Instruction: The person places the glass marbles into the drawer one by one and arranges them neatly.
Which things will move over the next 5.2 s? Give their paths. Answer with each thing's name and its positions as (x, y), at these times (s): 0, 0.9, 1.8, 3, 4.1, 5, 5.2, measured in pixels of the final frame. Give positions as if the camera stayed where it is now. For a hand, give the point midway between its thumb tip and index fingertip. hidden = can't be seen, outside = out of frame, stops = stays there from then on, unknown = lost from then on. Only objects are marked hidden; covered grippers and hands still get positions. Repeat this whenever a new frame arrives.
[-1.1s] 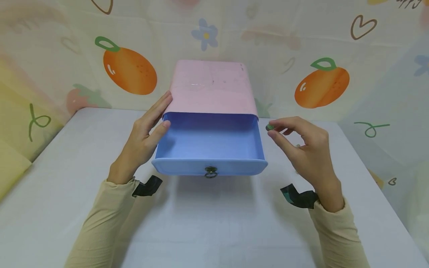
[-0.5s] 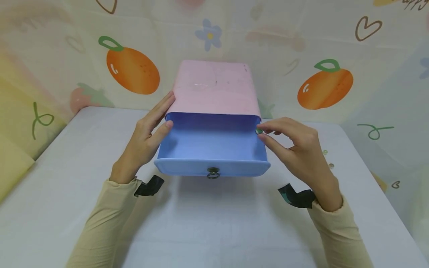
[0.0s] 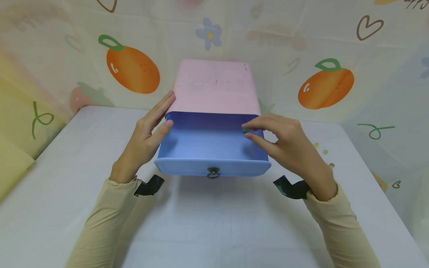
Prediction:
green glass marble: (245, 130) (232, 136) (227, 150) hidden hidden hidden hidden
right hand: (243, 135) (229, 140) (227, 143) (253, 141) (270, 151) (276, 162) (278, 162)

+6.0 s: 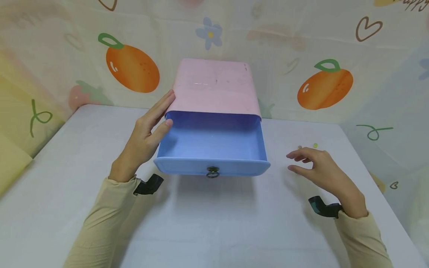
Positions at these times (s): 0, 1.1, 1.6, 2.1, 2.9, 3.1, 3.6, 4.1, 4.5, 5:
clear marble with red-white swirl: hidden hidden (297, 172) (295, 174) (293, 170) (292, 168) (290, 163) (289, 160) (288, 159) (287, 155)
right hand: (284, 164) (291, 171) (293, 175) (291, 177) (287, 172) (287, 170) (284, 165) (283, 162) (281, 161) (280, 157)

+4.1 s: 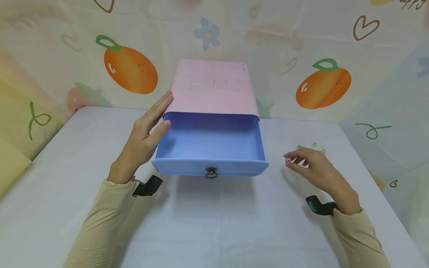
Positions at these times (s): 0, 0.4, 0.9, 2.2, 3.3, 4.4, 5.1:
clear marble with red-white swirl: (288, 160) (287, 159) (285, 154) (282, 140) (271, 127) (247, 126) (235, 128)
right hand: (282, 162) (280, 161) (279, 157) (276, 143) (265, 131) (243, 131) (231, 132)

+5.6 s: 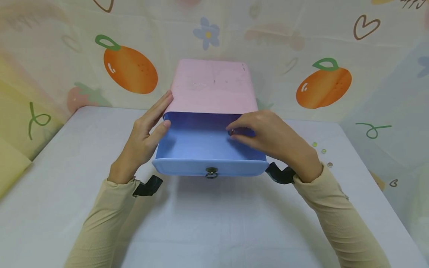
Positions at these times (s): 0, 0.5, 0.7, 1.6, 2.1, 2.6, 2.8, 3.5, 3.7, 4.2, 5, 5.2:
right hand: (227, 136) (227, 140) (227, 140) (233, 140) (245, 138) (253, 137) (256, 138) (268, 150) (271, 152) (279, 154) (293, 153) (294, 155)

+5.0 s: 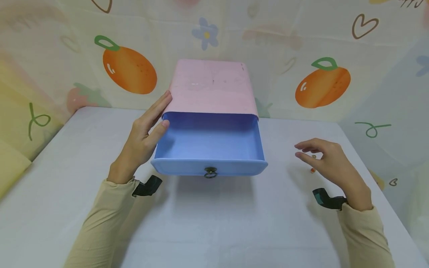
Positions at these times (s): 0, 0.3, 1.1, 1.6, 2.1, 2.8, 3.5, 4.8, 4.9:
red glass marble: (313, 170) (313, 170) (313, 170) (313, 170) (313, 170) (312, 170) (305, 163) (300, 153) (300, 152)
right hand: (292, 153) (293, 154) (296, 162) (300, 166) (303, 170) (305, 172) (298, 165) (292, 155) (292, 154)

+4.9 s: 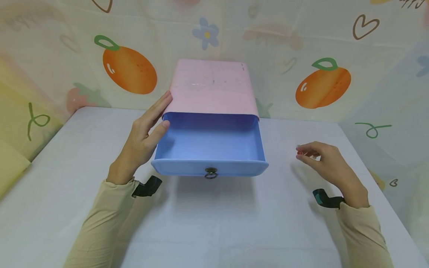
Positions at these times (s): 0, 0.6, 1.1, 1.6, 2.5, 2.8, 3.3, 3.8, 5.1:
red glass marble: (300, 153) (298, 149) (296, 148) (290, 148) (278, 137) (272, 134) (263, 130) (252, 129) (232, 135)
right hand: (293, 154) (292, 150) (290, 150) (284, 151) (272, 142) (266, 139) (257, 134) (248, 133) (227, 140)

